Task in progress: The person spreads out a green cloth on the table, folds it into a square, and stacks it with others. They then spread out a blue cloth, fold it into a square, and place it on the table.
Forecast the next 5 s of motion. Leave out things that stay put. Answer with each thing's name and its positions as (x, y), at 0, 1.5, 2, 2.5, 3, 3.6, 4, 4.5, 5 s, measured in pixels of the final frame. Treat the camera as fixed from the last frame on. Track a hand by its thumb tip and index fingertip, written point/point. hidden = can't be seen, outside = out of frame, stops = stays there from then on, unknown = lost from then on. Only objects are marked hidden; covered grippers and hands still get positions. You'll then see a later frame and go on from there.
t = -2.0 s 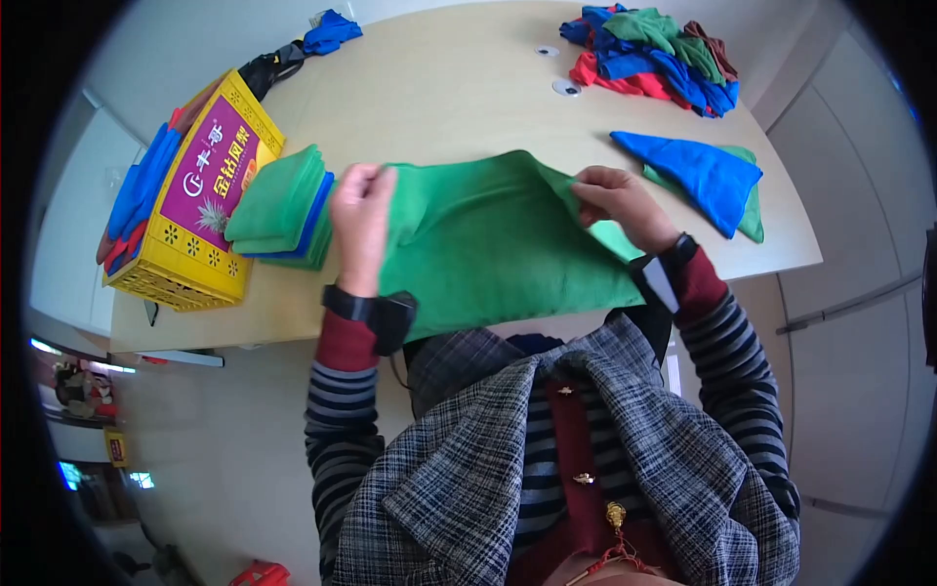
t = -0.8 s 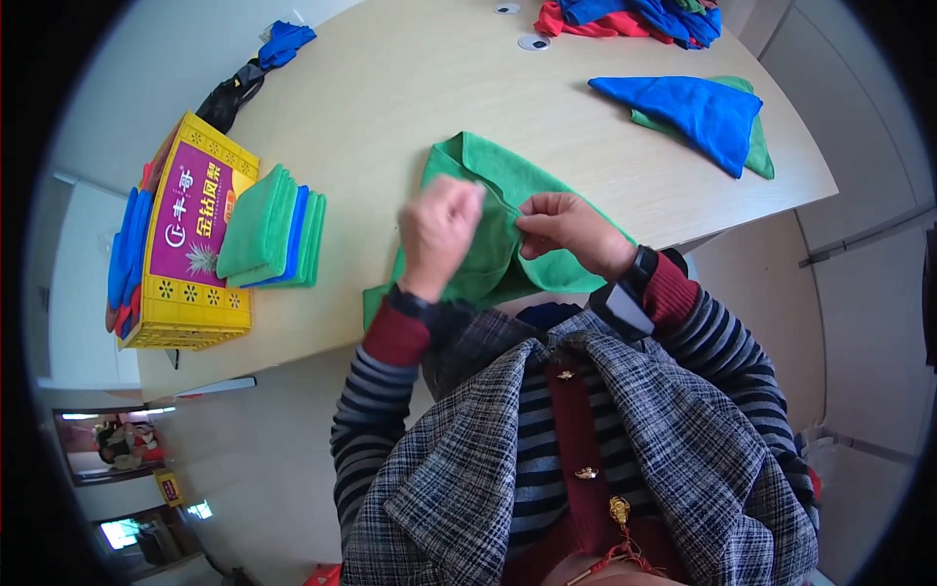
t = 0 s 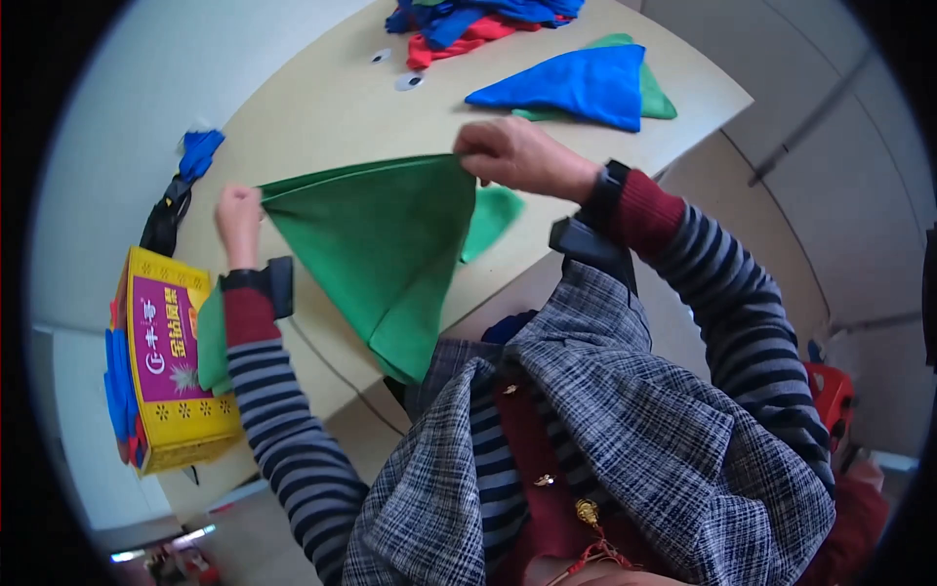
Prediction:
green cloth: (388, 249) (336, 260) (477, 216) (480, 204) (462, 206) (463, 205) (462, 204) (453, 193) (443, 171)
left hand: (254, 189)/(254, 196) (141, 228)/(143, 219) (422, 131)/(417, 122) (421, 315)/(414, 327) (390, 292)/(384, 293) (411, 304)/(404, 306) (414, 308)/(408, 305) (437, 305)/(421, 297) (321, 267)/(313, 261)
right hand: (466, 163)/(465, 162) (467, 238)/(455, 248) (571, 219)/(567, 223) (596, 206)/(590, 197) (588, 200)/(576, 185) (590, 195)/(578, 195) (588, 202)/(574, 196) (571, 159)/(560, 152) (564, 91)/(552, 87)

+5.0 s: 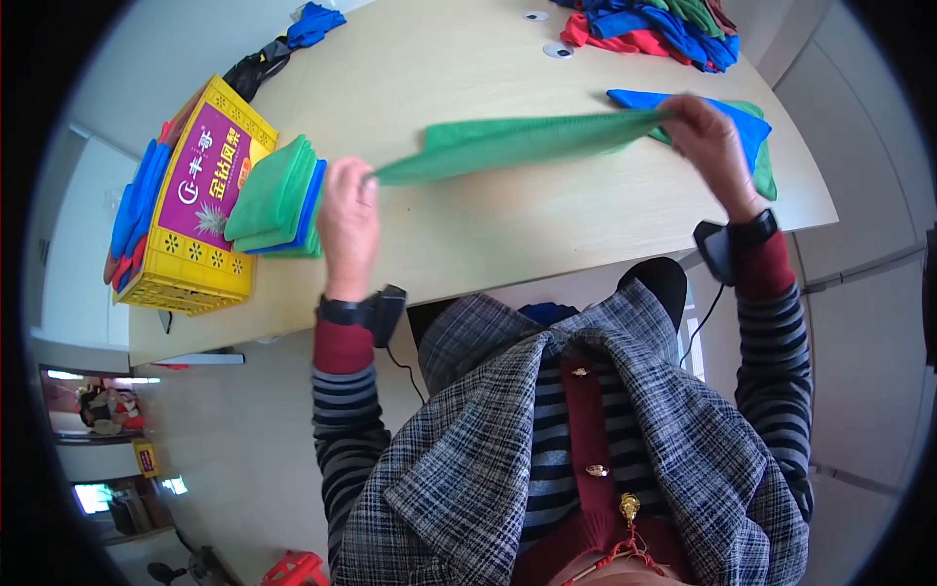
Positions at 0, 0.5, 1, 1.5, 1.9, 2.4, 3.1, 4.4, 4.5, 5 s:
green cloth: (520, 142) (507, 137) (500, 37) (505, 172) (511, 197) stops
left hand: (369, 179)/(365, 171) (303, 81)/(302, 78) (317, 68)/(316, 61) (409, 270)/(411, 262) (400, 259)/(398, 251) unknown
right hand: (665, 122)/(656, 112) (683, 43)/(673, 39) (676, 25)/(675, 16) (630, 236)/(627, 232) (602, 198)/(598, 193) (556, 165)/(560, 132) unknown

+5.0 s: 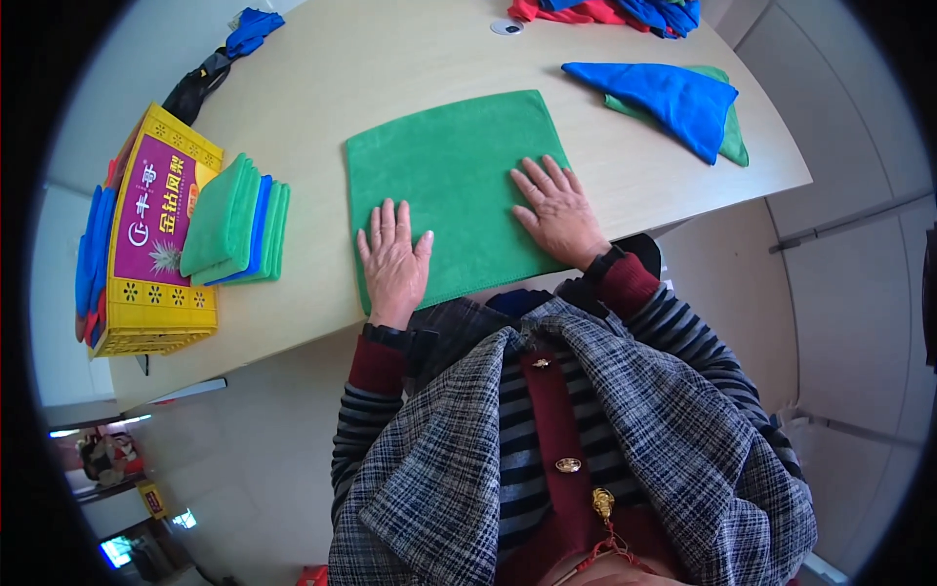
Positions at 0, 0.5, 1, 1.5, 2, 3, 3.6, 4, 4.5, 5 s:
green cloth: (461, 198) (470, 197) (472, 202) (465, 218) (454, 182) (453, 200) (458, 207) (460, 211) stops
left hand: (425, 235)/(398, 205) (395, 272)/(367, 240) (385, 313)/(385, 285) (364, 322)/(363, 312) (361, 177)/(350, 179) (362, 251)/(345, 234) (361, 266)/(338, 249) (360, 278)/(338, 258) (357, 283)/(337, 263) (450, 236)/(440, 202)
right hand: (517, 209)/(518, 171) (588, 207)/(586, 169) (594, 244)/(571, 206) (591, 255)/(568, 237) (531, 134)/(535, 144) (566, 182)/(565, 157) (577, 194)/(574, 166) (573, 216)/(561, 188) (587, 216)/(572, 200) (470, 215)/(468, 179)

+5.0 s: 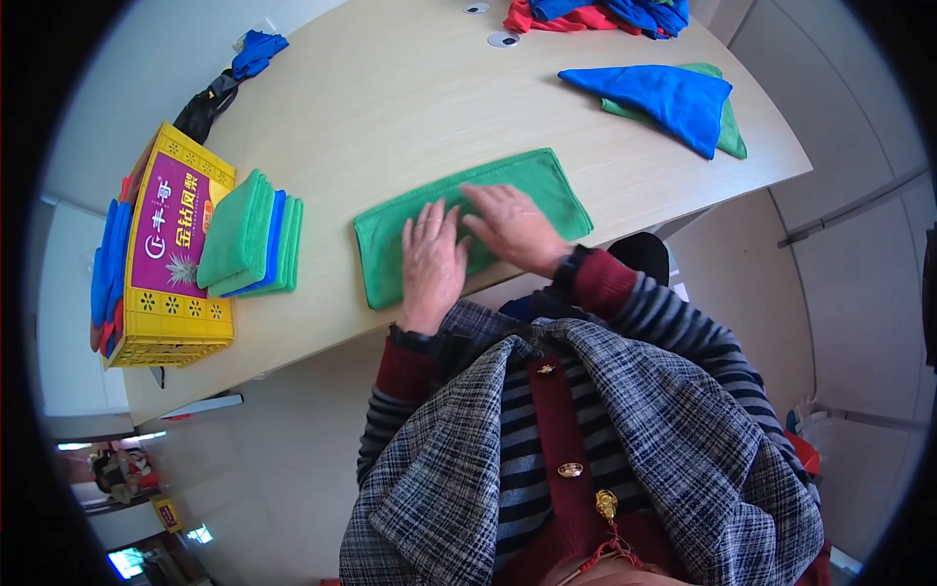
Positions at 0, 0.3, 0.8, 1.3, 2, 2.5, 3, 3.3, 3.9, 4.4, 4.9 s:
green cloth: (466, 223) (467, 223) (472, 223) (468, 219) (460, 225) (461, 220) (480, 205) (489, 208) (466, 219) (462, 218) (456, 232)
left hand: (459, 240)/(448, 209) (450, 253)/(432, 218) (398, 259)/(375, 233) (462, 228)/(445, 195) (412, 234)/(381, 211) (412, 231)/(378, 211) (493, 229)/(466, 197) (495, 230)/(470, 198) (397, 254)/(369, 256) (378, 241)/(378, 232) (349, 248)/(352, 235)
right hand: (477, 219)/(474, 185) (490, 230)/(489, 192) (544, 207)/(546, 171) (483, 213)/(481, 176) (507, 199)/(507, 162) (518, 193)/(516, 158) (530, 181)/(525, 150) (512, 202)/(506, 168) (480, 236)/(472, 200) (464, 272)/(466, 208) (453, 291)/(461, 217)

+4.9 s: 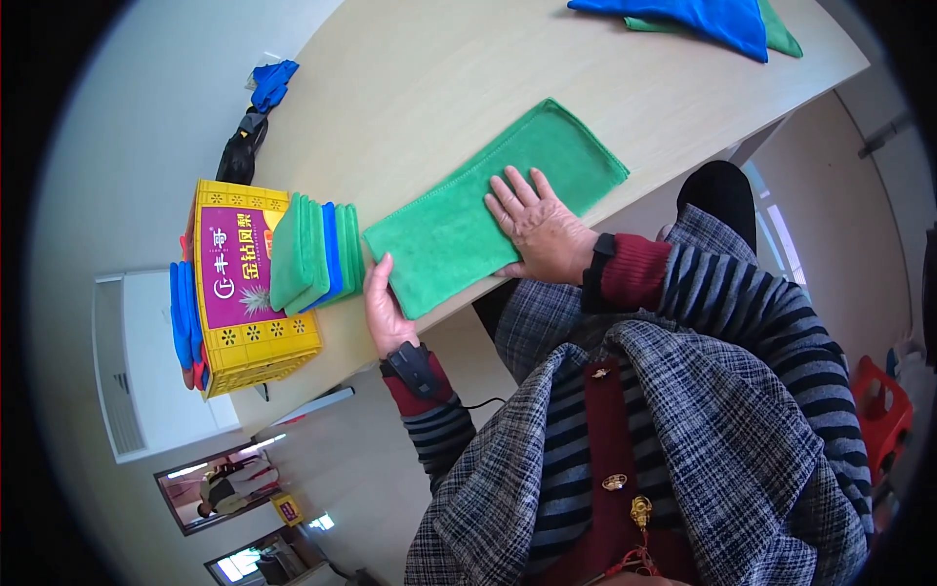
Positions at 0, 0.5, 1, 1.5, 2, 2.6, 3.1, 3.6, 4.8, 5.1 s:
green cloth: (490, 212) (524, 172) (545, 170) (532, 173) (531, 157) (513, 182) (508, 179) (512, 181) (516, 195) (518, 189)
left hand: (386, 255)/(390, 240) (483, 137)/(481, 143) (554, 135)/(539, 146) (513, 188)/(505, 178) (544, 218)/(521, 174) (539, 259)/(522, 223) (531, 251)/(533, 220) (509, 214)/(502, 197) (508, 205)/(481, 176) (517, 198)/(483, 169)
right hand: (500, 273)/(492, 196) (530, 285)/(511, 218) (558, 292)/(529, 244) (560, 275)/(532, 238) (510, 231)/(502, 198) (509, 192)/(499, 153) (507, 194)/(498, 152) (501, 192)/(498, 143) (504, 202)/(493, 155) (510, 195)/(496, 152)

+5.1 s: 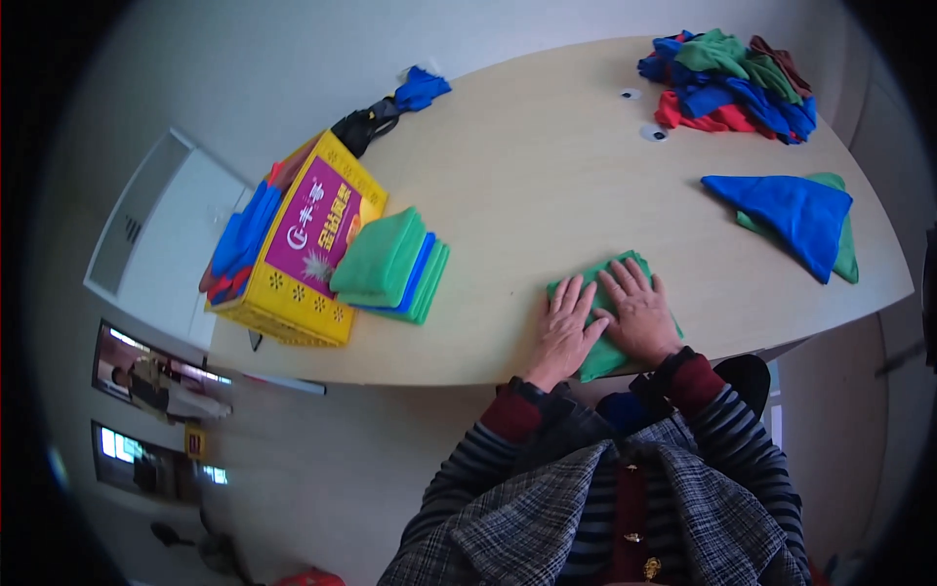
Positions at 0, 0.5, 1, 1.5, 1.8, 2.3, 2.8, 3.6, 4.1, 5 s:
left hand: (602, 319)/(587, 282) (609, 324)/(592, 285) (592, 334)/(575, 294) (584, 332)/(569, 300) (596, 376)/(596, 336) (601, 373)/(614, 342) (617, 387)/(621, 355) (616, 387)/(622, 351) (618, 386)/(623, 351) (621, 372)/(625, 337)
right hand: (599, 314)/(605, 274) (602, 312)/(608, 273) (572, 331)/(574, 288) (609, 340)/(608, 302) (646, 330)/(647, 300) (674, 301)/(672, 282) (678, 306)/(671, 285) (676, 304)/(669, 292) (678, 304)/(671, 292) (677, 291)/(670, 279)

